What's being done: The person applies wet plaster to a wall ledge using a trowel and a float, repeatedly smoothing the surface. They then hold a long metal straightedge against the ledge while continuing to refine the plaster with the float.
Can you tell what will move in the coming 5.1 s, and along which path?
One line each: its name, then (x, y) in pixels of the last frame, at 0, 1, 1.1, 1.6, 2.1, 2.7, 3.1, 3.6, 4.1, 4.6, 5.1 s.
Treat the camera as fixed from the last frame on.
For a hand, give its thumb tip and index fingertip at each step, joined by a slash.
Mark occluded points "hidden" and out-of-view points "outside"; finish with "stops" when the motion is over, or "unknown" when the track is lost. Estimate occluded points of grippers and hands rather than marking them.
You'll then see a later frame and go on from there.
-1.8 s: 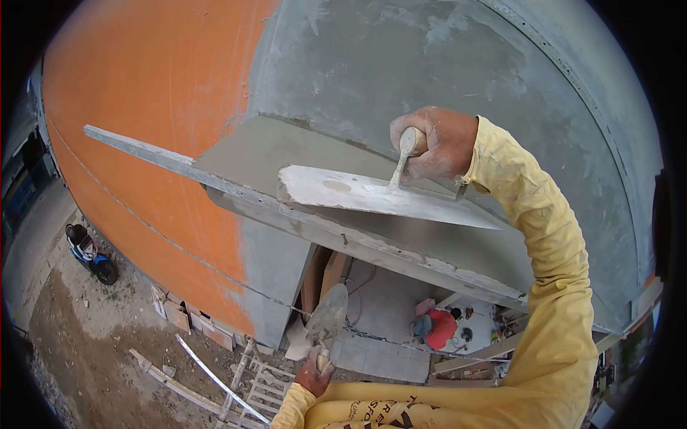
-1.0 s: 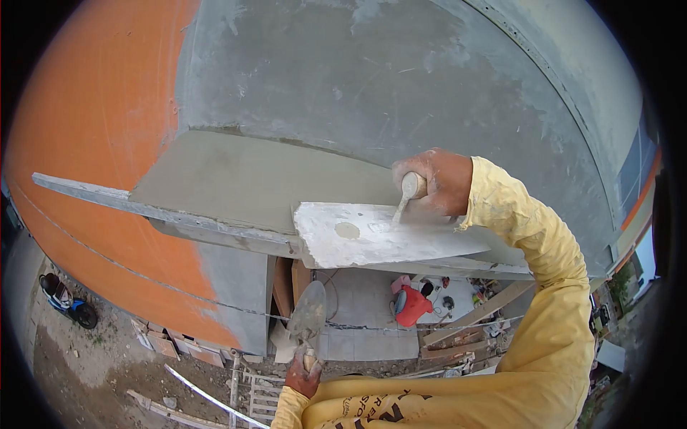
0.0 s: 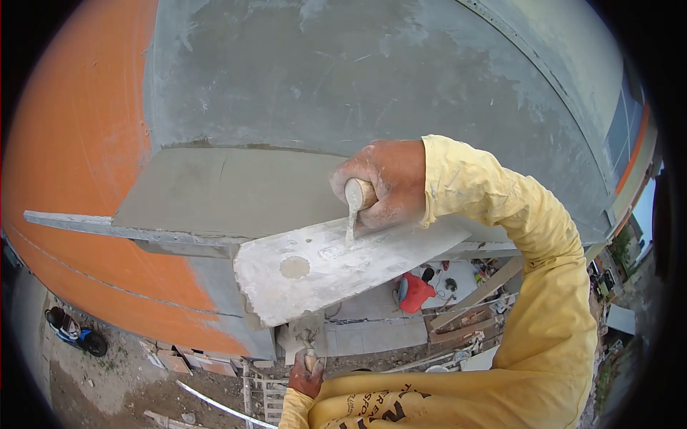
rectangular steel float with wooden handle: (346, 255) (220, 152) (218, 155) (237, 204) (415, 171) (443, 196) (489, 269) (495, 219) (528, 259) (529, 238) (469, 232)
round-tipped mason's trowel: (307, 335) (288, 329) (283, 327) (296, 323) (314, 318) (352, 317) (354, 324) (371, 317) (396, 317) (387, 324) (377, 324)
left hand: (323, 363)/(309, 352) (306, 370)/(292, 361) (302, 369)/(289, 360) (310, 365)/(296, 355) (326, 360)/(315, 351) (358, 360)/(347, 350) (360, 361)/(351, 346) (371, 360)/(363, 349) (389, 354)/(381, 342) (374, 361)/(369, 348) (362, 359)/(358, 347)
right hand: (365, 218)/(363, 200) (211, 141)/(217, 128) (213, 141)/(218, 129) (234, 186)/(233, 165) (431, 162)/(434, 145) (454, 186)/(451, 176) (506, 240)/(503, 228) (507, 209)/(510, 200) (543, 252)/(545, 238) (535, 231)/(538, 225) (481, 218)/(483, 211)

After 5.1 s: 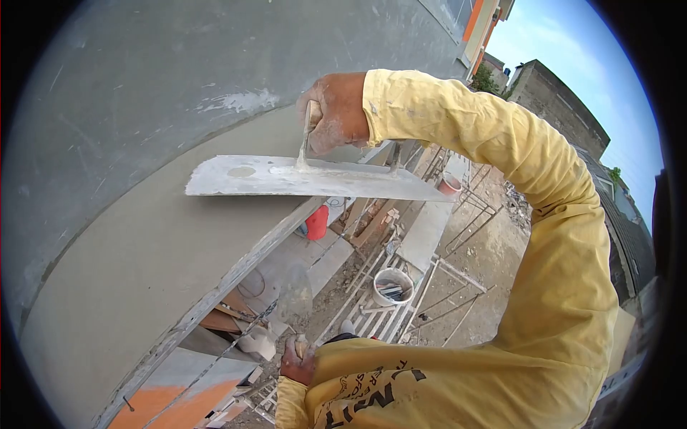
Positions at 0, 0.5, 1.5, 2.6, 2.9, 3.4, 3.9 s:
rectangular steel float with wooden handle: (313, 178) (354, 132) (372, 152) (437, 212) (421, 214) (445, 261) (440, 204)
round-tipped mason's trowel: (295, 306) (285, 307) (316, 278) (409, 231) (420, 213) (408, 195) (395, 184)
left hand: (311, 348)/(299, 338) (310, 346)/(292, 337) (344, 312)/(326, 306) (404, 248)/(405, 252) (411, 224)/(417, 229) (408, 224)/(403, 220) (407, 243)/(391, 222)
right hand: (319, 153)/(318, 137) (368, 104)/(359, 93) (383, 125)/(365, 118) (437, 216)/(435, 208) (425, 219)/(427, 219) (442, 259)/(439, 265) (433, 240)/(439, 222)

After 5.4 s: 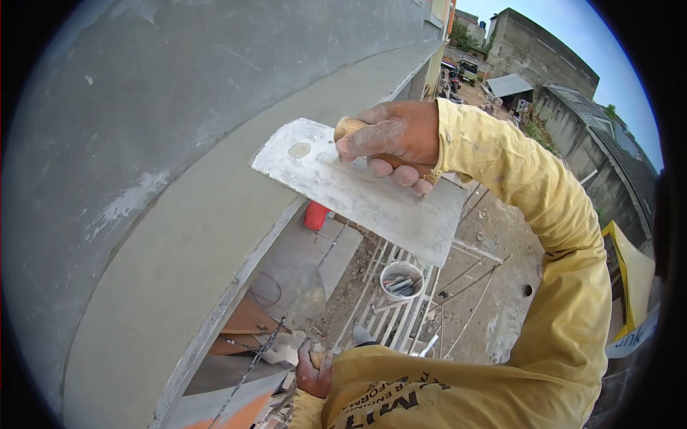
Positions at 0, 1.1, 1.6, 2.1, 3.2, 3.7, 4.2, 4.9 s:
rectangular steel float with wooden handle: (360, 188) (344, 191) (384, 134) (423, 106) (409, 120) (403, 109) (388, 137) (371, 173)
round-tipped mason's trowel: (307, 306) (319, 298) (313, 297) (322, 286) (342, 269) (346, 274) (348, 269) (340, 291)
left hand: (326, 355)/(308, 342) (338, 350)/(321, 337) (332, 344)/(317, 332) (344, 334)/(326, 323) (356, 319)/(338, 308) (358, 322)/(342, 311) (362, 317)/(345, 307) (350, 342)/(334, 328)
right hand: (346, 152)/(360, 160) (330, 163)/(351, 170) (363, 103)/(374, 107) (404, 76)/(411, 86) (401, 84)/(407, 99) (382, 79)/(396, 88) (375, 88)/(382, 105) (367, 139)/(373, 140)

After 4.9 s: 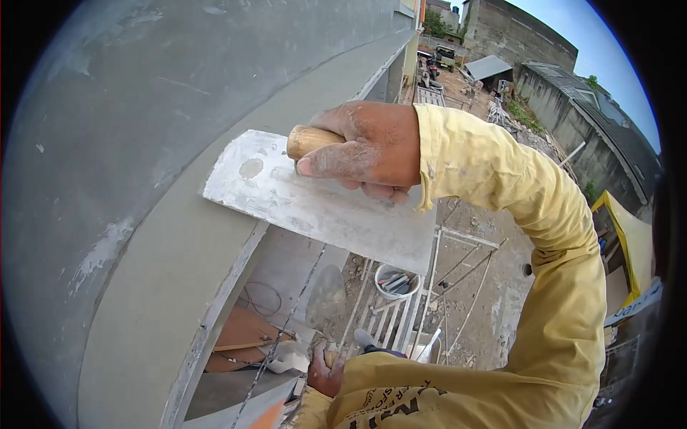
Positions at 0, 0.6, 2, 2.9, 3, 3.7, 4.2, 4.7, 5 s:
rectangular steel float with wooden handle: (322, 202) (352, 119) (424, 176) (438, 211) (446, 205) (423, 189) (432, 199) (420, 176) (428, 162)
round-tipped mason's trowel: (326, 306) (333, 281) (403, 211) (386, 188) (386, 188) (423, 206) (407, 165) (380, 153) (365, 163)
left hand: (342, 357)/(325, 344) (353, 326)/(336, 317) (394, 241)/(393, 238) (375, 222)/(382, 222) (379, 227)/(380, 222) (407, 234)/(415, 235) (393, 184)/(403, 188) (381, 177)/(371, 162) (361, 187)/(352, 175)
right hand: (308, 167)/(325, 159) (326, 94)/(341, 91) (432, 177)/(427, 178) (447, 218)/(451, 214) (457, 208)/(453, 209) (431, 191)/(432, 190) (441, 198)/(445, 193) (431, 168)/(425, 176) (436, 157)/(430, 166)

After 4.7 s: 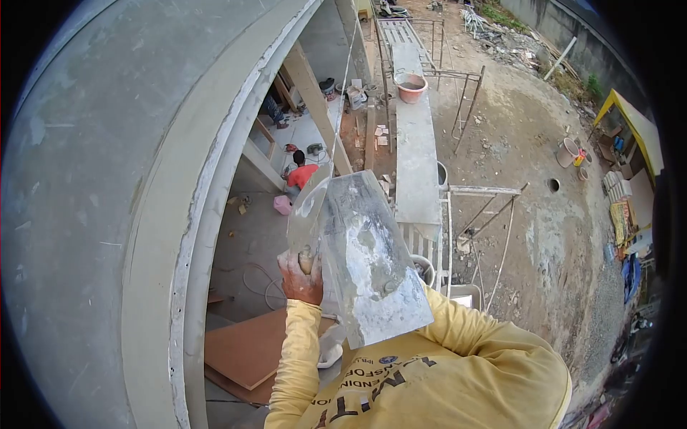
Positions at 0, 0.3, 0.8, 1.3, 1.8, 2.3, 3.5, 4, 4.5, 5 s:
rectangular steel float with wooden handle: (372, 255) (375, 244) (247, 125) (142, 227) (153, 232) (146, 239) (126, 320) (174, 386) (138, 368) (157, 405)
round-tipped mason's trowel: (307, 220) (296, 231) (301, 283) (293, 327) (300, 342) (300, 347) (302, 363) (303, 366) (303, 369) (295, 364)
left hand: (319, 259)/(296, 246) (300, 273)/(283, 262) (321, 323)/(301, 312) (334, 348)/(314, 351) (339, 355)/(319, 360) (340, 359)/(321, 365) (336, 367)/(317, 373) (329, 371)/(313, 376) (333, 374)/(314, 378) (324, 378)/(305, 378)
right hand: (389, 236)/(383, 245) (387, 236)/(384, 242) (257, 113)/(267, 107) (129, 233)/(120, 203) (137, 237)/(128, 208) (135, 243)/(126, 206) (113, 331)/(101, 295) (153, 380)/(132, 337) (129, 378)/(113, 343) (138, 411)/(129, 360)

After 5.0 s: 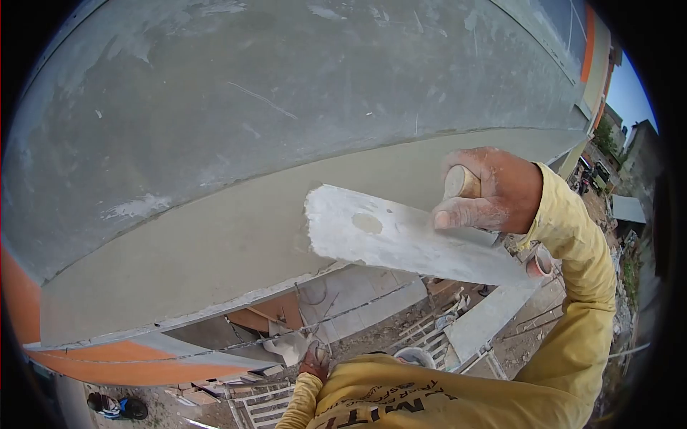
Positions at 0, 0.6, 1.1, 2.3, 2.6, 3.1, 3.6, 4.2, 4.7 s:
rectangular steel float with wooden handle: (413, 238) (261, 271) (273, 267) (501, 176) (518, 166) (529, 167) (546, 162) (526, 147) (490, 147)
left hand: (328, 359)/(313, 343) (329, 359)/(322, 340) (343, 356)/(341, 336) (370, 339)/(362, 323) (382, 330)/(372, 315) (391, 330)/(381, 315) (396, 330)/(386, 316) (403, 327)/(392, 312) (403, 330)/(391, 316)
right hand: (439, 224)/(453, 198) (298, 225)/(286, 239) (264, 239)/(277, 256) (509, 160)/(512, 176) (525, 152)/(524, 164) (537, 150)/(529, 155) (544, 139)/(543, 146) (538, 123)/(540, 115) (501, 123)/(501, 117)

